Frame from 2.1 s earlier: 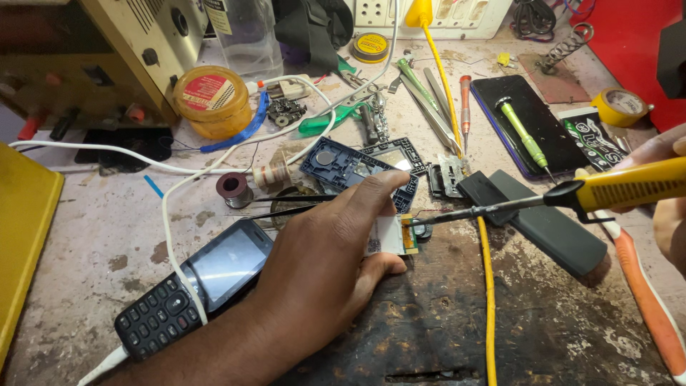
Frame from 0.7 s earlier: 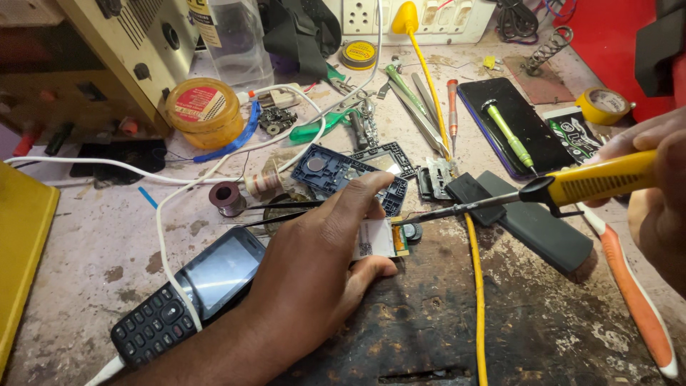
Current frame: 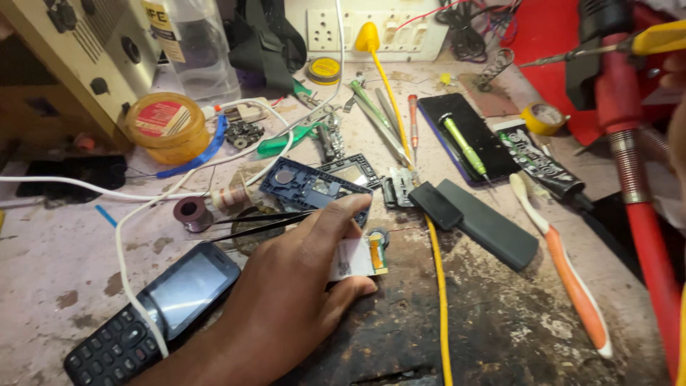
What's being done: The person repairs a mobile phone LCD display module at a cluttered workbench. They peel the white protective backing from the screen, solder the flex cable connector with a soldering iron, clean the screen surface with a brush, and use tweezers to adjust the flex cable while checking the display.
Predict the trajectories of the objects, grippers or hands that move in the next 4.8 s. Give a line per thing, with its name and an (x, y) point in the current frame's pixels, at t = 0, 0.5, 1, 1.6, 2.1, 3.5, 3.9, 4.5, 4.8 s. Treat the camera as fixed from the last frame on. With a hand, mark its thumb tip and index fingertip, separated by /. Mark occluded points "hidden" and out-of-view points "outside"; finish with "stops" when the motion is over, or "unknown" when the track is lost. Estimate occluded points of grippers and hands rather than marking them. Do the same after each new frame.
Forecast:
yellow soldering iron: hidden (590, 10) (502, 83) stops
green phone circuit board with white display backing: (357, 257) (329, 278) (231, 319) (236, 322) (314, 287) (303, 258) (293, 260) (287, 255) (281, 257)
white rectangular LCD panel: (352, 258) (324, 278) (228, 319) (237, 319) (317, 283) (314, 254) (309, 260) (302, 257) (298, 259)
left hand: (368, 286)/(363, 198) (336, 306)/(337, 215) (241, 343)/(229, 252) (240, 339)/(242, 279) (305, 298)/(304, 286) (313, 262)/(304, 226) (308, 265)/(297, 236) (300, 264)/(294, 232) (294, 265)/(288, 234)

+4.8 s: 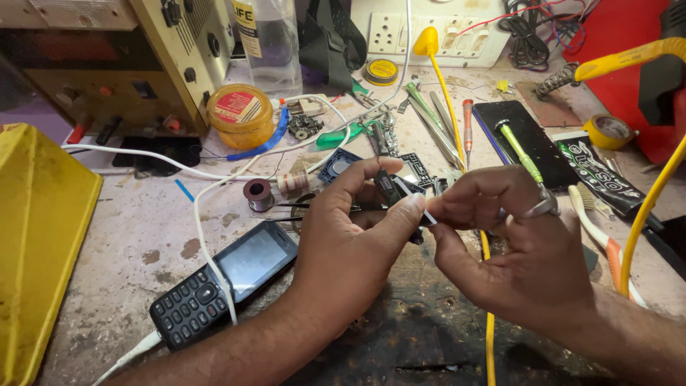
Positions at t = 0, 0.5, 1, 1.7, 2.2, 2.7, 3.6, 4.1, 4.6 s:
green phone circuit board with white display backing: (393, 197) (389, 201) (400, 200) (455, 184) (463, 186) (483, 202) (486, 181) (472, 177) (466, 177)
white rectangular LCD panel: (415, 200) (411, 204) (418, 201) (474, 184) (483, 186) (508, 201) (507, 180) (507, 172) (502, 176)
left hand: (417, 203)/(400, 173) (412, 205)/(395, 167) (428, 216)/(402, 159) (484, 206)/(455, 141) (487, 208)/(469, 139) (505, 225)/(508, 150) (514, 208)/(499, 134) (498, 202)/(486, 126) (481, 185)/(470, 133)
right hand: (438, 233)/(459, 193) (430, 236)/(453, 199) (439, 235)/(463, 190) (490, 219)/(525, 166) (498, 224)/(512, 161) (518, 218)/(521, 158) (524, 217)/(535, 149) (537, 198)/(548, 149) (526, 194)/(525, 169)

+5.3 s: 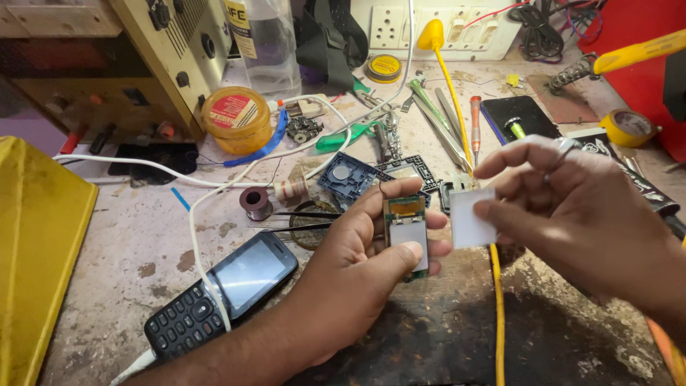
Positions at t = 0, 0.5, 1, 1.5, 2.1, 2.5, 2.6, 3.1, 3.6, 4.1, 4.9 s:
green phone circuit board with white display backing: (407, 237) (402, 298) (416, 285) (408, 251) (408, 244) (409, 245) (409, 245) (409, 245) (409, 243) (411, 238) (413, 238)
white rectangular LCD panel: (472, 218) (484, 208) (496, 198) (508, 187) stops
left hand: (418, 252)/(421, 189) (416, 324)/(399, 249) (420, 306)/(413, 226) (411, 273)/(406, 201) (414, 265)/(405, 195) (415, 265)/(408, 197) (415, 265)/(409, 197) (417, 264)/(411, 197) (418, 262)/(413, 198) (420, 258)/(413, 194) (421, 259)/(414, 189)
right hand: (487, 212)/(485, 183) (469, 230)/(474, 185) (438, 310)/(425, 213) (434, 275)/(426, 235) (436, 269)/(430, 234) (437, 269)/(429, 234) (437, 269)/(429, 233) (436, 265)/(426, 230) (436, 264)/(427, 227) (438, 262)/(435, 223) (447, 262)/(435, 225)

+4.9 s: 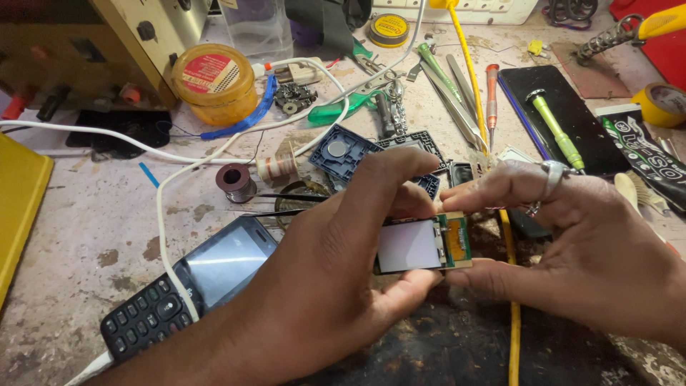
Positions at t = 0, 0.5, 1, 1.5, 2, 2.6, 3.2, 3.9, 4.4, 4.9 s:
green phone circuit board with white display backing: (418, 243) (425, 278) (460, 350) outside outside outside outside outside stops
thin translucent screen film: hidden hidden hidden hidden hidden hidden hidden (577, 246) (549, 298) (599, 323)
left hand: (430, 282)/(425, 162) (447, 322)/(448, 212) outside/(509, 267) outside/(555, 299) outside/(533, 324) outside/(533, 370) outside/(544, 287) outside (532, 367)/outside (542, 367)/outside
right hand: (468, 278)/(451, 220) (646, 137)/(645, 110) (603, 333)/(598, 301) outside outside outside (598, 369)/(599, 351) (681, 277)/(621, 269) (678, 284)/(613, 235) outside

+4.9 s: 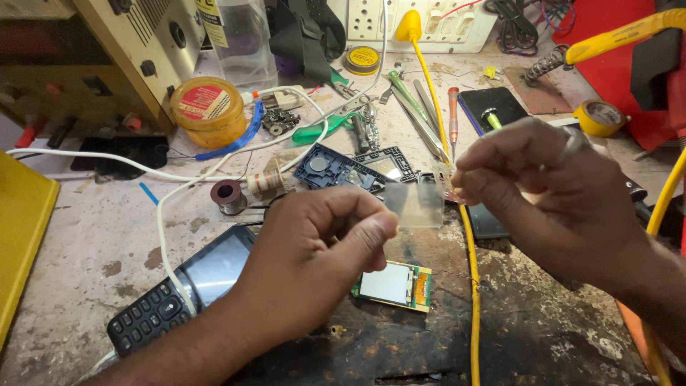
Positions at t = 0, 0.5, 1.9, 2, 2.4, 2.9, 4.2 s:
thin translucent screen film: (414, 205) (429, 209) (419, 203) (419, 203) (418, 193) (430, 202) hidden
orange and white toothbrush: (630, 320) (630, 320) (630, 320) (630, 320) (630, 320) (630, 320) outside
left hand: (389, 223)/(389, 243) (394, 219)/(397, 244) (392, 217)/(386, 227) (391, 217)/(387, 228) (389, 210)/(385, 230) (399, 221)/(392, 228) outside
right hand: (472, 192)/(471, 169) (488, 206)/(530, 157) (479, 199)/(484, 134) (477, 200)/(484, 140) (534, 156)/(517, 157) (484, 168)/(465, 167) (648, 265)/(660, 236)

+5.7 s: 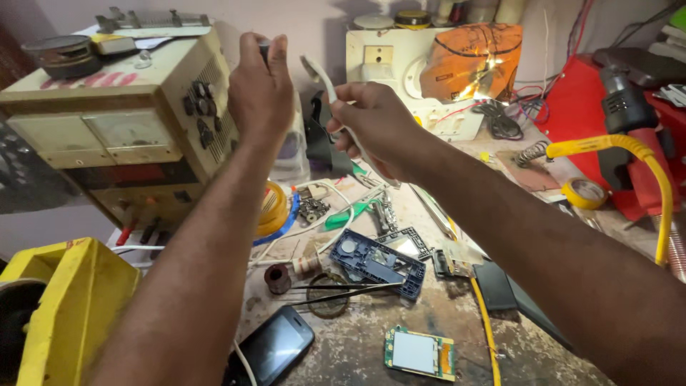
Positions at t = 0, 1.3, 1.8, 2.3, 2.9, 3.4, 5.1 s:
orange and white toothbrush: (346, 123) (331, 133) (326, 127) (326, 132) (350, 145) (337, 144) outside
clear plastic spray bottle: (287, 134) (299, 144) (295, 142) (297, 143) (297, 148) (302, 147) (314, 177)
left hand: (279, 35)/(263, 44) (302, 58)/(302, 50) (298, 50)/(293, 35) (259, 31)/(259, 33) (291, 84)/(293, 92) (277, 68)/(297, 87) (315, 75)/(295, 74)
right hand: (336, 102)/(326, 100) (282, 139)/(310, 100) (278, 139)/(309, 101) (281, 142)/(315, 107) (327, 130)/(330, 123) (319, 115)/(311, 112) outside/(590, 323)

